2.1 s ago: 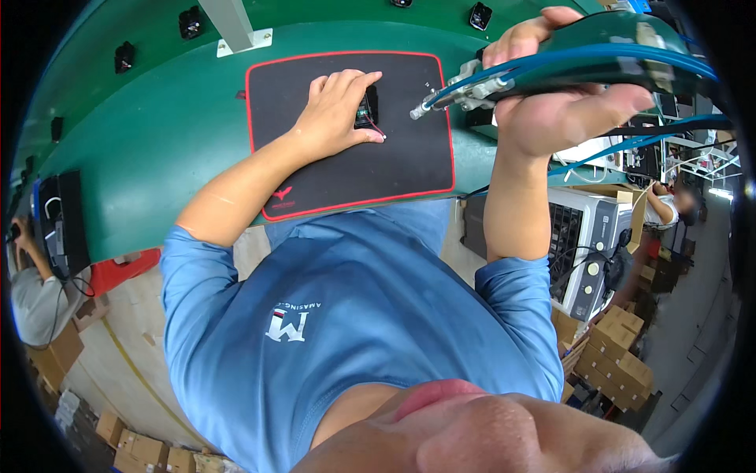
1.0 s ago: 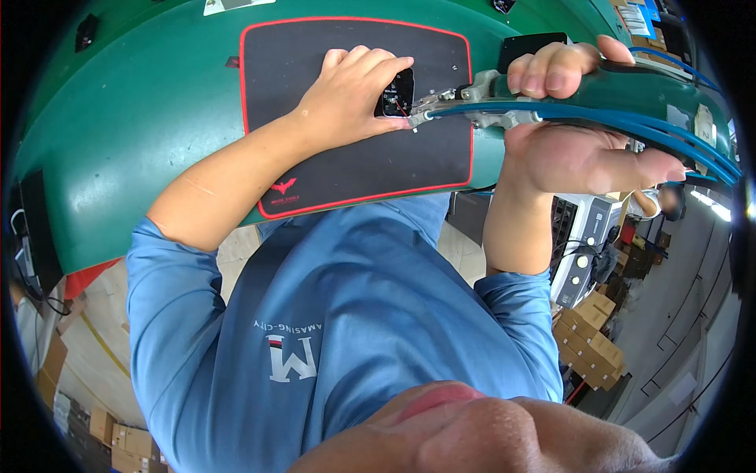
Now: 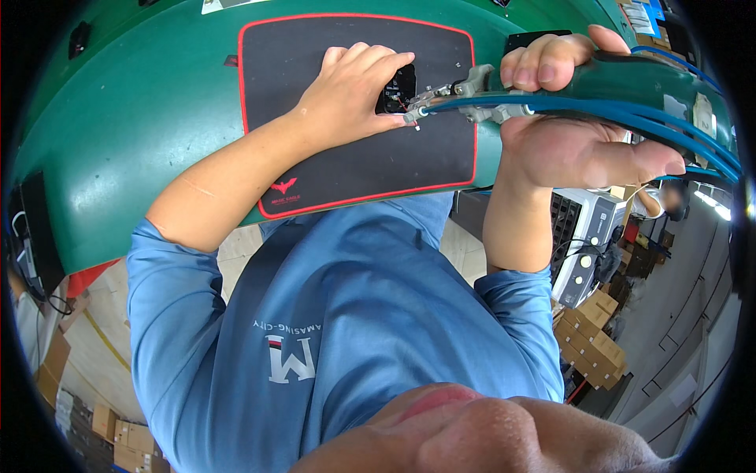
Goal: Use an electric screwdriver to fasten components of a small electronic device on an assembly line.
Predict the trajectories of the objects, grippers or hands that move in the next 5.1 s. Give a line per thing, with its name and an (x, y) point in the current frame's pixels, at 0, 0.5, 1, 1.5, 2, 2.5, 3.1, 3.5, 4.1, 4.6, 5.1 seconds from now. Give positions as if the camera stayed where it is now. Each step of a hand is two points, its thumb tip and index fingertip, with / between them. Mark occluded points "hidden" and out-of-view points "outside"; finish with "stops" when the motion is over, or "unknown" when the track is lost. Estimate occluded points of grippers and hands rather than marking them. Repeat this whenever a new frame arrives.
green electric screwdriver: (612, 95) (638, 109) (599, 77) (596, 76) (590, 80) (667, 81) (646, 45) (645, 38) (640, 38) (644, 95) (636, 134)
small black electronic device: (397, 90) (399, 91) (398, 91) (398, 91) (398, 91) (403, 81) outside outside outside outside hidden
small black electronic device: outside outside outside outside outside outside outside outside (436, 85) (397, 108) (406, 114)
right hand: (663, 208)/(602, 31) (702, 242)/(677, 57) (662, 191)/(586, 6) (656, 185)/outside (651, 188)/(578, 16) (705, 188)/(651, 13) (671, 73)/outside (672, 83)/outside (668, 84)/outside (697, 158)/(643, 34) (728, 217)/(691, 84)

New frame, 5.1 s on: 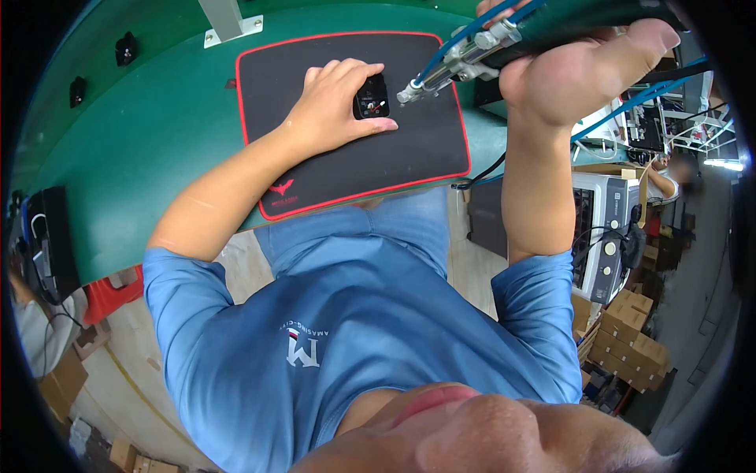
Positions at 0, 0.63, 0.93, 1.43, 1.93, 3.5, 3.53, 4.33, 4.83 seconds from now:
green electric screwdriver: (561, 21) (515, 17) (522, 23) (527, 26) (520, 25) (530, 32) (526, 30) (499, 10) (475, 2)
left hand: (383, 127)/(377, 68) (388, 127)/(375, 75) (389, 127)/(375, 72) (388, 128)/(376, 74) (387, 129)/(377, 73) (385, 126)/(377, 68) (385, 126)/(377, 68) (391, 140)/(382, 82) (386, 135)/(380, 76)

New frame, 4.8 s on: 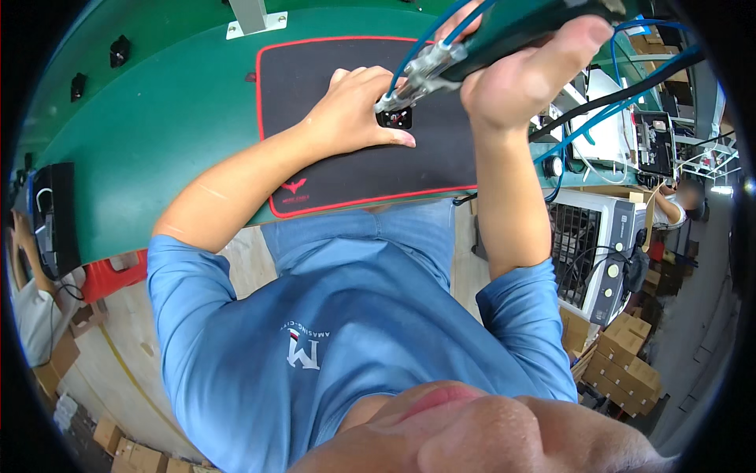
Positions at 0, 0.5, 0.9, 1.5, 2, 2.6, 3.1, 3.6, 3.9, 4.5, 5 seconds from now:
green electric screwdriver: (514, 26) (572, 1) outside outside (574, 1) outside (573, 21) (557, 21) (559, 24) (550, 25) (549, 26)
small black electronic device: (395, 110) (350, 14) (332, 2) outside stops
small black electronic device: hidden outside outside (388, 23) (363, 88) (371, 85) (382, 91) stops
left hand: (407, 145)/(406, 85) (353, 38)/outside outside (395, 59)/(390, 4) (377, 134)/(367, 64) (382, 128)/(373, 65) (397, 126)/(389, 65) (399, 127)/(390, 73) stops
right hand: (638, 64)/outside (647, 17)/outside (648, 20)/outside (618, 7)/outside (612, 26)/outside (608, 3)/outside (674, 69)/outside (673, 72)/outside (686, 81)/outside (652, 74)/outside (648, 85)/outside

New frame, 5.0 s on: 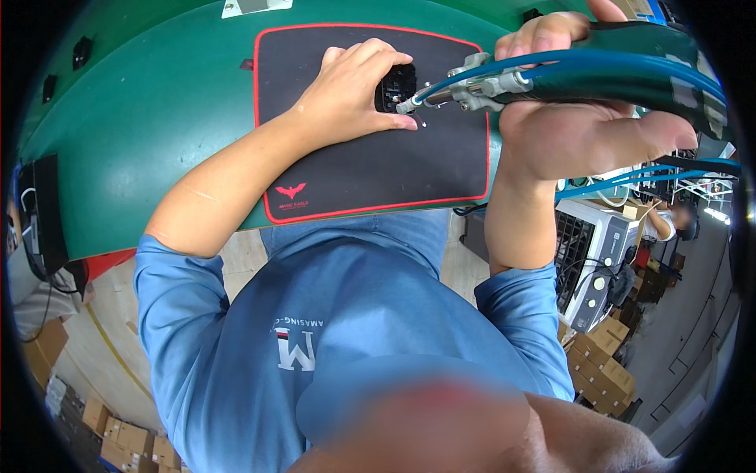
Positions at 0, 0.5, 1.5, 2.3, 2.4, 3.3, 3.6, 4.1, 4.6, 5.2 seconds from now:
green electric screwdriver: (602, 69) (635, 87) (631, 64) (597, 43) (599, 43) (609, 55) (620, 77) (600, 22) (580, 12) (577, 10)
left hand: (403, 127)/(407, 64) (408, 126)/(410, 63) (414, 130)/(418, 65) (410, 130)/(412, 64) (409, 129)/(412, 63) (403, 102)/(413, 81) (428, 160)/(473, 76) (543, 83)/(561, 44) (541, 77)/(558, 39) (533, 69)/(548, 43)

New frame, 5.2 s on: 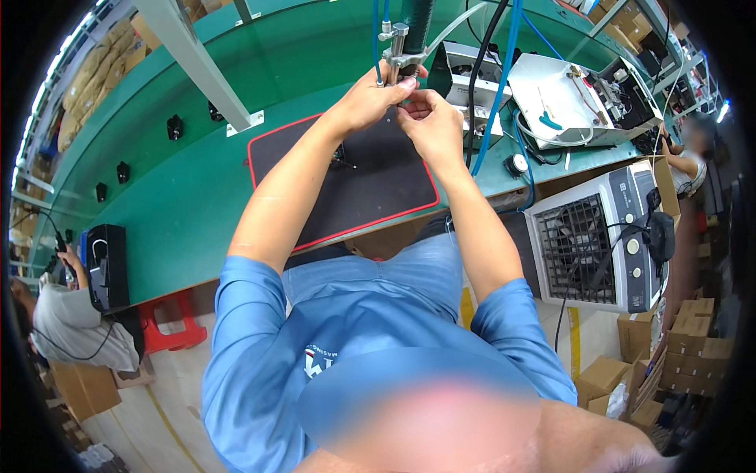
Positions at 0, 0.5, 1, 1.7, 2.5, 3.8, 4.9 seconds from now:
green electric screwdriver: (417, 21) (415, 14) (429, 5) (415, 30) (415, 34) (392, 10) (371, 30)
small black electronic device: (338, 155) (338, 155) (338, 155) (338, 155) (338, 155) (323, 149) (299, 134)
left hand: (413, 85)/(422, 61) (411, 86)/(422, 67) (415, 90)/(424, 60) (409, 85)/(418, 56) (409, 90)/(416, 64) (357, 178)/(337, 130) (349, 165)/(322, 124)
right hand: (398, 112)/(409, 99) (396, 113)/(406, 108) (398, 114)/(405, 112) (394, 116)/(397, 112) (402, 119)/(403, 113) outside outside/(343, 4)

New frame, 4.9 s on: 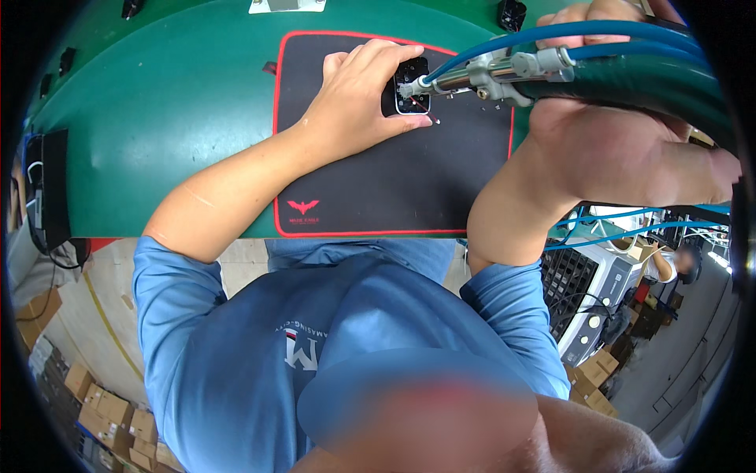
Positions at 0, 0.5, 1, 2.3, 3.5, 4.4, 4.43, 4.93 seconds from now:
green electric screwdriver: (632, 78) (622, 64) (622, 65) (707, 140) (667, 90) (626, 55) (625, 55) (631, 60)
small black electronic device: (411, 88) (415, 84) (410, 84) outside outside hidden hidden hidden
small black electronic device: (510, 14) (510, 14) (510, 14) (510, 14) (425, 89) (410, 77) stops
left hand: (422, 128)/(415, 56) (426, 126)/(414, 67) (420, 127)/(419, 54) outside (407, 113)/(413, 46) (411, 114)/(412, 45) stops
right hand: (727, 213)/(666, 50) (725, 201)/(640, 21) (724, 200)/(637, 20) unknown

